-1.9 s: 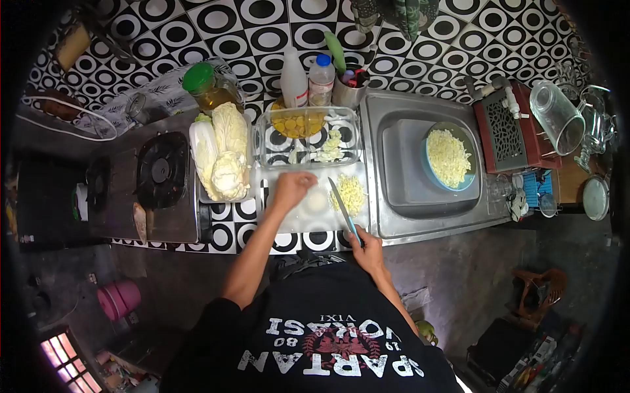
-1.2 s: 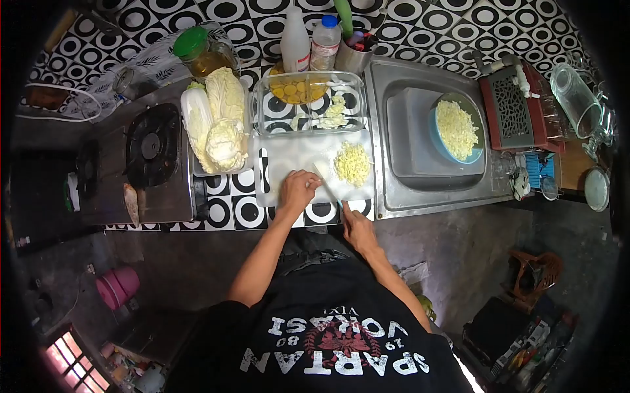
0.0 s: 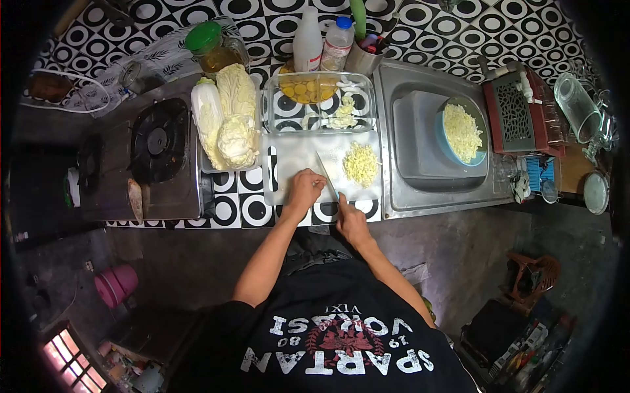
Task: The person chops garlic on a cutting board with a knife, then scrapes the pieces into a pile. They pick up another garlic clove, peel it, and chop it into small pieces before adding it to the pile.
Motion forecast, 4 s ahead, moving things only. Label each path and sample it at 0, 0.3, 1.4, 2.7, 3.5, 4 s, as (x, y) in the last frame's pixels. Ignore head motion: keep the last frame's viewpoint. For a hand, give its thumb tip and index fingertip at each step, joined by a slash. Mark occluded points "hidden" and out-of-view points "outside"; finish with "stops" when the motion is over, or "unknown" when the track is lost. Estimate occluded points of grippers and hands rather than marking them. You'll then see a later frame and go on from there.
kitchen knife with blue handle: (331, 186) (330, 182) (331, 185) (325, 187) (345, 184) (361, 178)
left hand: (324, 183)/(324, 180) (322, 183)/(323, 181) (321, 186)/(321, 183) (316, 198)/(317, 188) (305, 175)/(304, 166) (303, 126)/(301, 117)
right hand: (343, 215)/(342, 194) (341, 210)/(341, 184) (339, 220)/(337, 185) (335, 222)/(333, 189) (350, 216)/(353, 186) (366, 211)/(372, 185)

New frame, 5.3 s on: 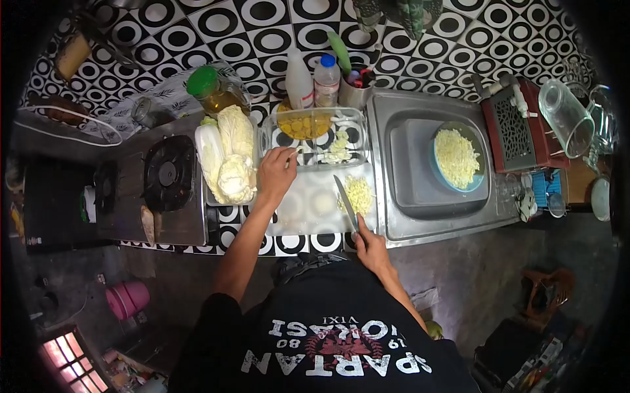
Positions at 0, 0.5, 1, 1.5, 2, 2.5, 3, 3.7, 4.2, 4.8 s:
kitchen knife with blue handle: (349, 208) (349, 219) (341, 223) (339, 222) (331, 212) (331, 212) (331, 212) (327, 208) stops
small pale garlic piece: (296, 151) (285, 169) (324, 211) stops
left hand: (295, 158)/(297, 154) (287, 173)/(285, 168) (321, 217)/(321, 214) stops
right hand: (358, 236)/(359, 214) (357, 244)/(359, 223) (350, 249)/(351, 227) (349, 249)/(348, 225) (345, 242)/(340, 214) (341, 243)/(339, 213) (339, 247)/(338, 215) (338, 240)/(333, 207) stops

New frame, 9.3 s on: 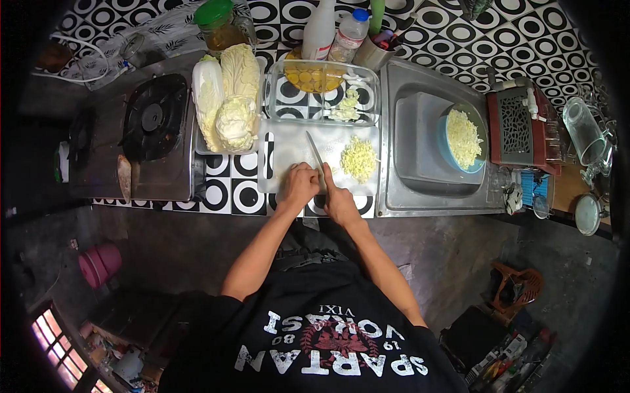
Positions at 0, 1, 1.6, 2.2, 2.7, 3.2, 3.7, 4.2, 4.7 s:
kitchen knife with blue handle: (321, 164) (319, 165) (318, 164) (319, 168) (316, 169) (321, 165) (357, 175) (350, 178) (341, 179)
small pale garlic piece: (320, 175) (318, 176) (316, 175) (316, 175) (315, 178) (317, 175) (327, 168) stops
left hand: (314, 177)/(314, 179) (313, 176)/(315, 175) (309, 174)/(312, 172) (311, 174)/(315, 172) (309, 175)/(312, 173) (311, 176)/(314, 170) (331, 170)/(322, 159) (330, 172)/(332, 161) (331, 170)/(329, 160)
right hand: (329, 202)/(329, 163) (328, 203)/(327, 164) (326, 202)/(325, 163) (325, 206)/(327, 168) (319, 205)/(323, 169) (322, 198)/(329, 166) (359, 207)/(367, 180) (357, 210)/(360, 181) (348, 213)/(351, 182)

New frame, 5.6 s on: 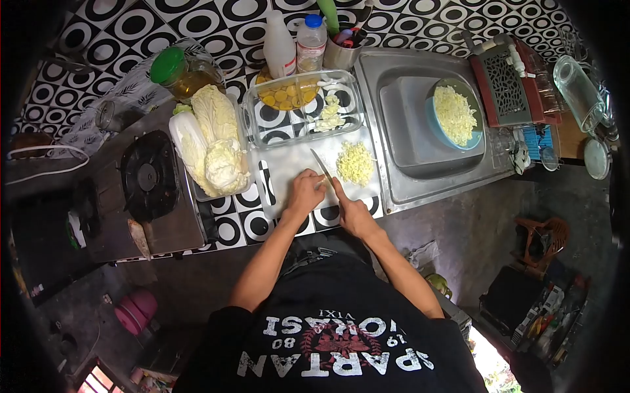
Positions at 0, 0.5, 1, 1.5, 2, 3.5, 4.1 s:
kitchen knife with blue handle: (329, 178) (329, 181) (325, 173) (324, 173) (329, 173) (351, 203) (337, 196)
left hand: (322, 182)/(324, 178) (321, 181)/(322, 180) (321, 188)/(321, 183) (306, 196)/(305, 188) (307, 203)/(307, 195) (325, 209)/(341, 176) (330, 224)/(354, 205)
right hand: (345, 212)/(338, 177) (340, 218)/(336, 183) (336, 209)/(333, 173) (336, 209)/(330, 171) (343, 210)/(337, 173) (352, 220)/(356, 196) (348, 223)/(366, 201)

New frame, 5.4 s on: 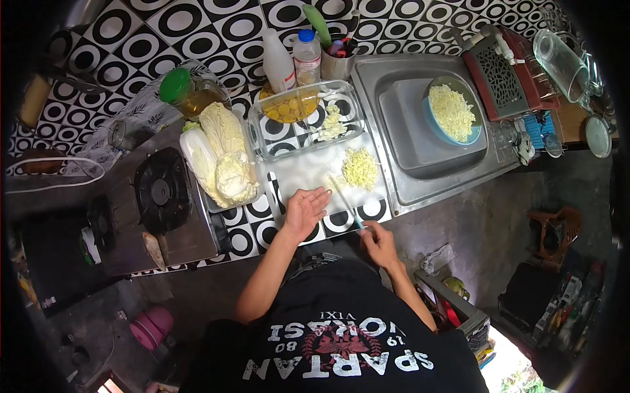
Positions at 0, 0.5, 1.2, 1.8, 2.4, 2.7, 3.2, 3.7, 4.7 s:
kitchen knife with blue handle: (348, 205) (334, 207) (373, 179) (384, 184) (378, 166) (384, 168) (379, 176) (357, 195) (344, 212)
small pale garlic piece: hidden hidden hidden (331, 122) (315, 120) (294, 121) (288, 127) (306, 152) (325, 188)
left hand: (310, 191)/(326, 188) (294, 197)/(298, 189) (309, 178)/(305, 167) (329, 130)/(328, 121) (315, 129)/(312, 119) (294, 126)/(290, 117) (286, 130)/(285, 128) (305, 156)/(302, 150) (326, 197)/(328, 193)
right hand: (363, 231)/(362, 226) (346, 225)/(346, 220) (377, 207)/(373, 205) (396, 207)/(392, 203) (392, 188)/(387, 186) (397, 189)/(394, 186) (395, 197)/(392, 193) (372, 222)/(371, 218) (355, 233)/(357, 225)

